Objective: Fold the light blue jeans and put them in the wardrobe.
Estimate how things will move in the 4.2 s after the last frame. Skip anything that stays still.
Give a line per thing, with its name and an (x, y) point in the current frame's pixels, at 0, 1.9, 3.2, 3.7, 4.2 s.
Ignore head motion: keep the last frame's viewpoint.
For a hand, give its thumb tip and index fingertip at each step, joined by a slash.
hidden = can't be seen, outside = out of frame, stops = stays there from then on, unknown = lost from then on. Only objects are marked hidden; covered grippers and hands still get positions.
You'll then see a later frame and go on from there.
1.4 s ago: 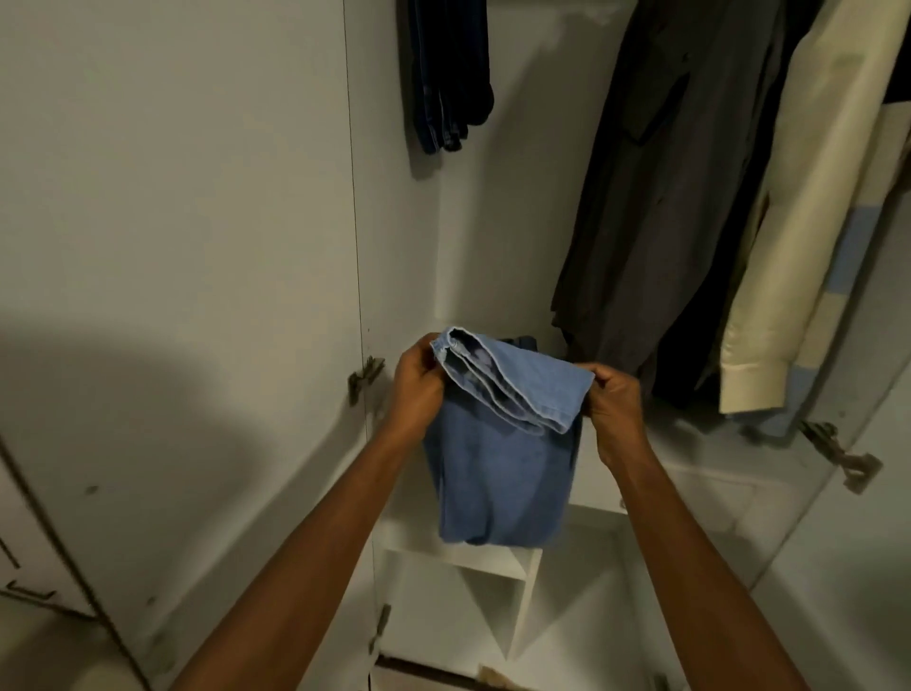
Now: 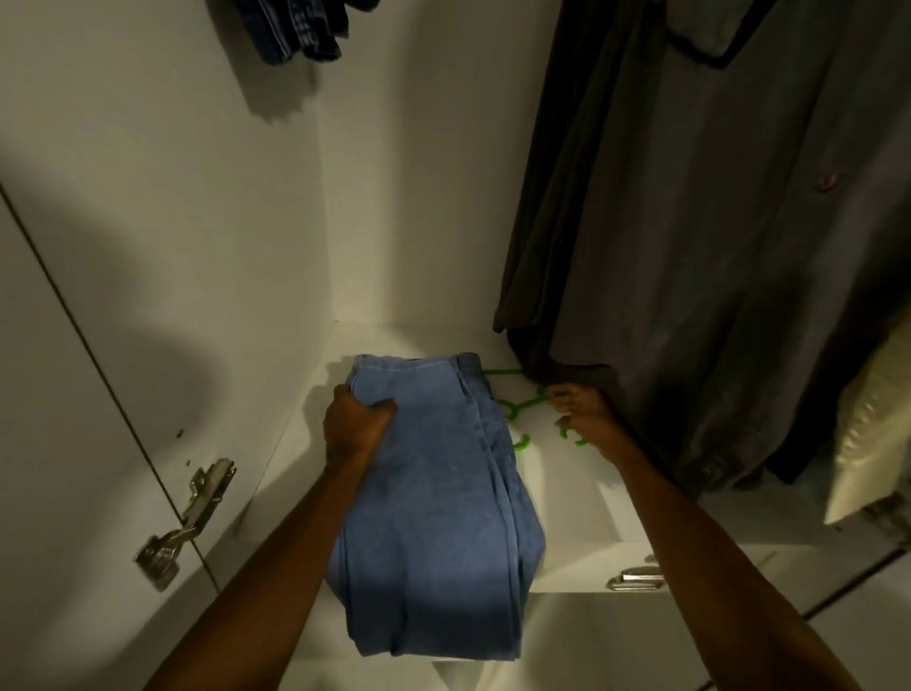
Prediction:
light blue jeans: (434, 506) (401, 482) hidden (399, 473) (404, 483)
green plastic hanger: (538, 399) hidden hidden hidden (452, 332)
left hand: (395, 400)/(372, 400) (365, 374)/(352, 378) unknown

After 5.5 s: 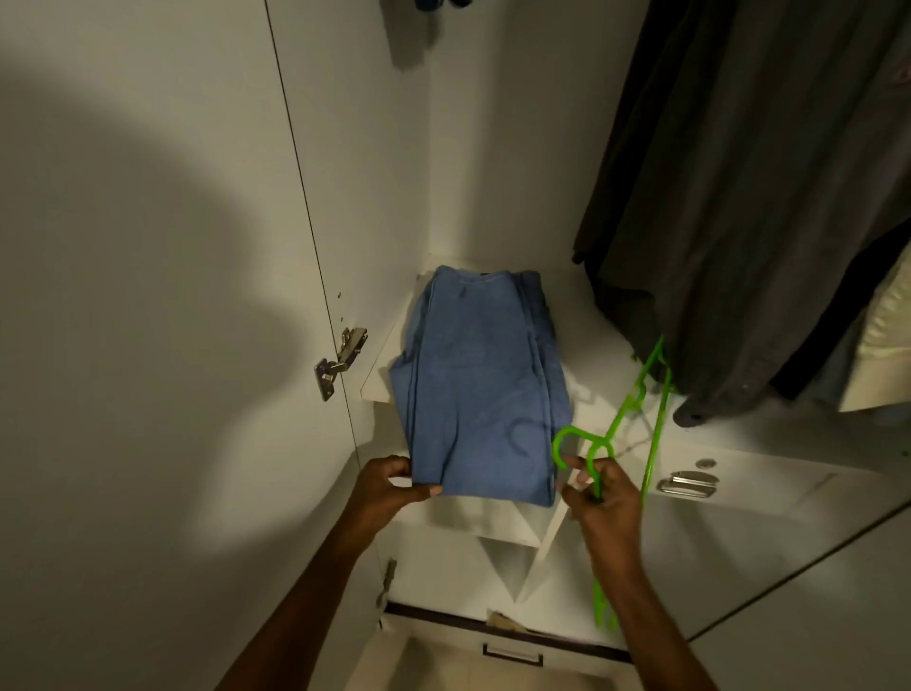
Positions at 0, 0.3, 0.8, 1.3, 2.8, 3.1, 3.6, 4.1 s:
light blue jeans: (480, 388) (481, 389) (492, 393) (492, 400) (523, 340) (510, 321) (487, 330) (474, 339)
green plastic hanger: (623, 463) (597, 458) (598, 448) (612, 466) (534, 271) (517, 275) (502, 313) (499, 339)
left hand: (439, 492)/(431, 470) (438, 488)/(431, 468) (428, 469)/(416, 444) (447, 480)/(426, 434) (476, 299)/(455, 315) (467, 250)/(454, 274) (424, 281)/(425, 292) (493, 310)/(474, 298)
right hand: (556, 488)/(571, 476) (521, 503)/(549, 491) (557, 505)/(598, 502) (567, 521)/(603, 498) (564, 272)/(557, 286) (552, 282)/(537, 271) (528, 315)/(509, 304) (521, 348)/(517, 346)

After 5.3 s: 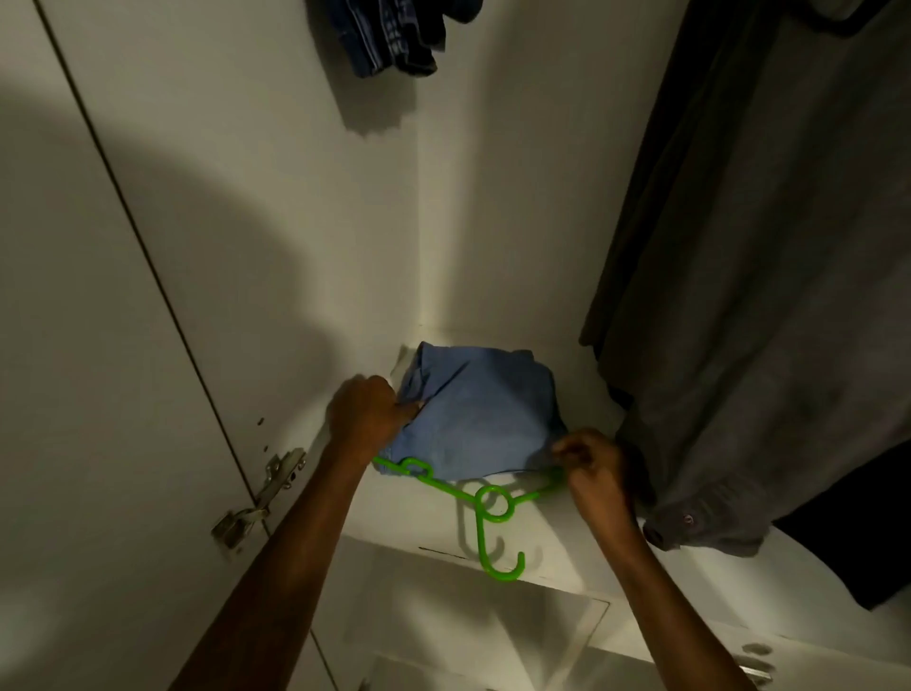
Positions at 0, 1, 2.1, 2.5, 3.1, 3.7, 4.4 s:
light blue jeans: (480, 413) (483, 414) (478, 398) (480, 400) (471, 404) (467, 409) (538, 441)
green plastic hanger: (491, 494) (494, 497) (494, 497) (494, 497) (487, 477) (481, 402) (567, 278)
left hand: (423, 405)/(386, 424) (436, 341)/(418, 362) (414, 348)/(414, 359) (415, 375)/(400, 373) (410, 457)/(408, 477) (398, 405)/(387, 395) (495, 423)/(459, 388)
right hand: (565, 459)/(551, 446) (543, 381)/(549, 401) (544, 365)/(542, 364) (580, 409)/(571, 399) (547, 483)/(536, 425) (579, 447)/(562, 421) (649, 359)/(643, 350)

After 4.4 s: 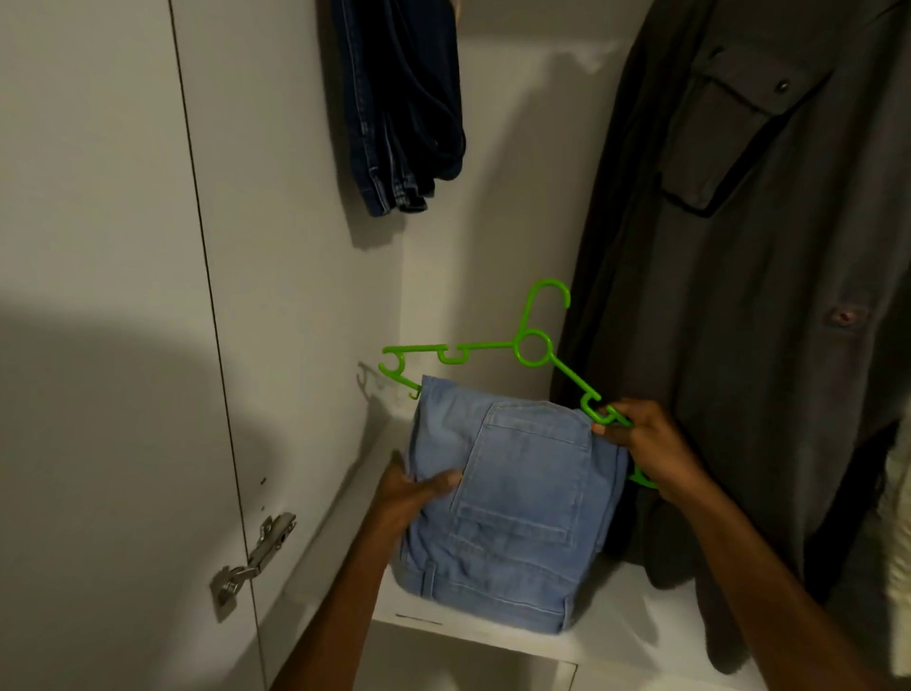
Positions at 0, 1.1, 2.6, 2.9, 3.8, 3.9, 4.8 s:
light blue jeans: (505, 502) (526, 462) (543, 125) (531, 62) (493, 48) (490, 43) (459, 24)
green plastic hanger: (527, 363) (491, 314) outside outside outside outside outside
left hand: (469, 484)/(436, 457) (458, 340)/(460, 347) (496, 167)/(521, 172) (475, 145)/(490, 134) (440, 164)/(455, 160) (442, 166)/(459, 171) outside
right hand: (592, 428)/(588, 421) (613, 377)/(609, 339) outside outside outside outside outside

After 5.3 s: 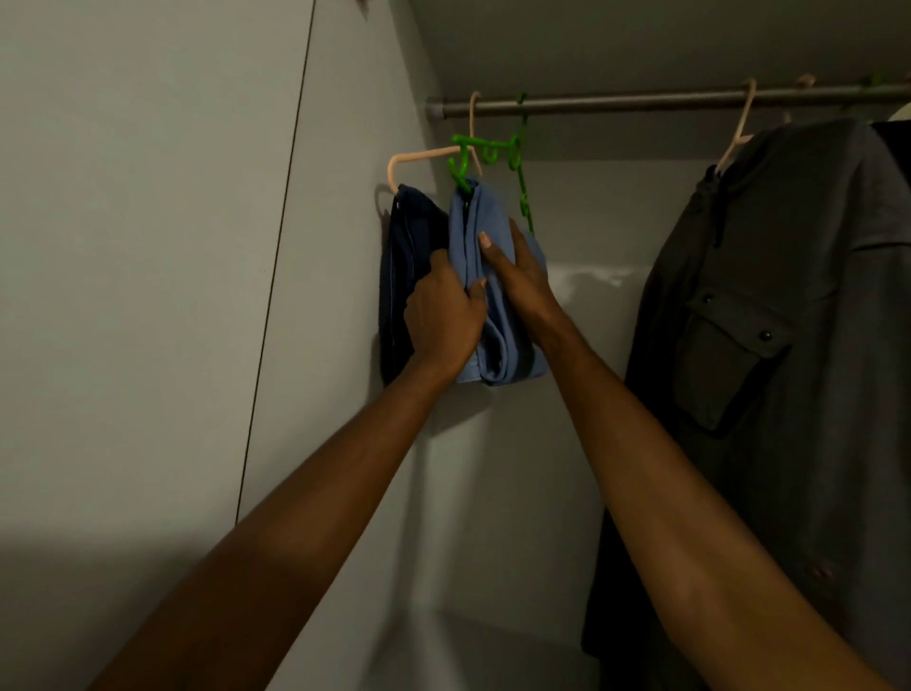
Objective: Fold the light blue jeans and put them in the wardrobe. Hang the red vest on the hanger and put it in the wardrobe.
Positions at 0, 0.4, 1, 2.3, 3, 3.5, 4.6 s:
light blue jeans: (495, 292) (501, 271) (417, 503) stops
left hand: (480, 275)/(457, 268) (482, 352)/(460, 289) (396, 608)/(372, 496) unknown
right hand: (478, 234)/(496, 218) (495, 304)/(503, 284) (468, 522)/(491, 458) unknown

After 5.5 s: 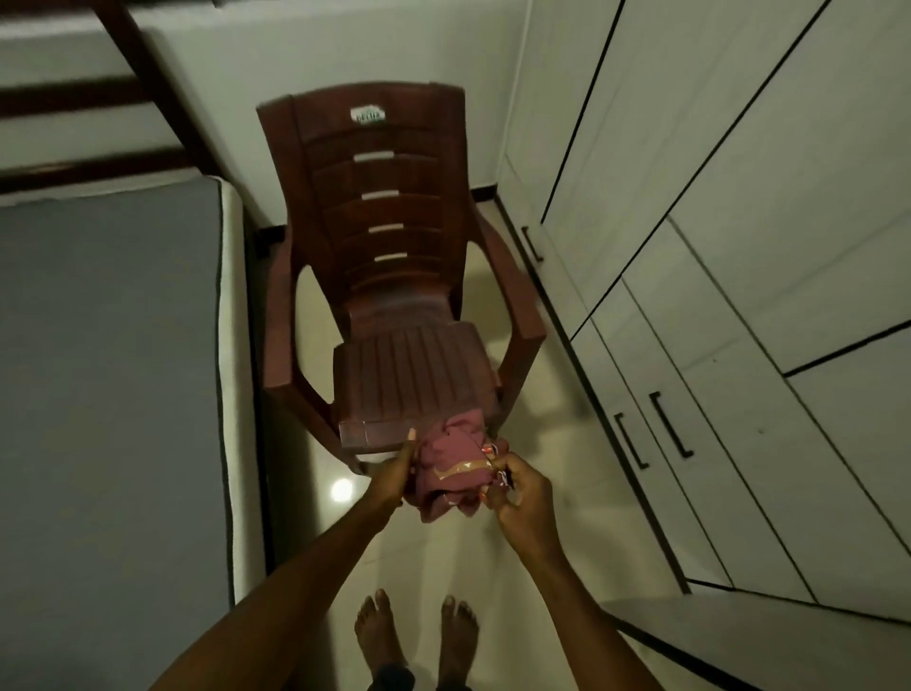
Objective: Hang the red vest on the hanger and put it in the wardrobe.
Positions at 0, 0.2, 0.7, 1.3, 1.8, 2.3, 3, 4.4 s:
red printed vest: (455, 466) (473, 479) (597, 527) outside outside hidden hidden outside
left hand: (416, 432)/(435, 459) (441, 445)/(469, 466) (576, 419)/(565, 443) outside outside unknown
right hand: (489, 488)/(484, 471) (527, 496)/(523, 483) (739, 556)/(731, 556) outside unknown

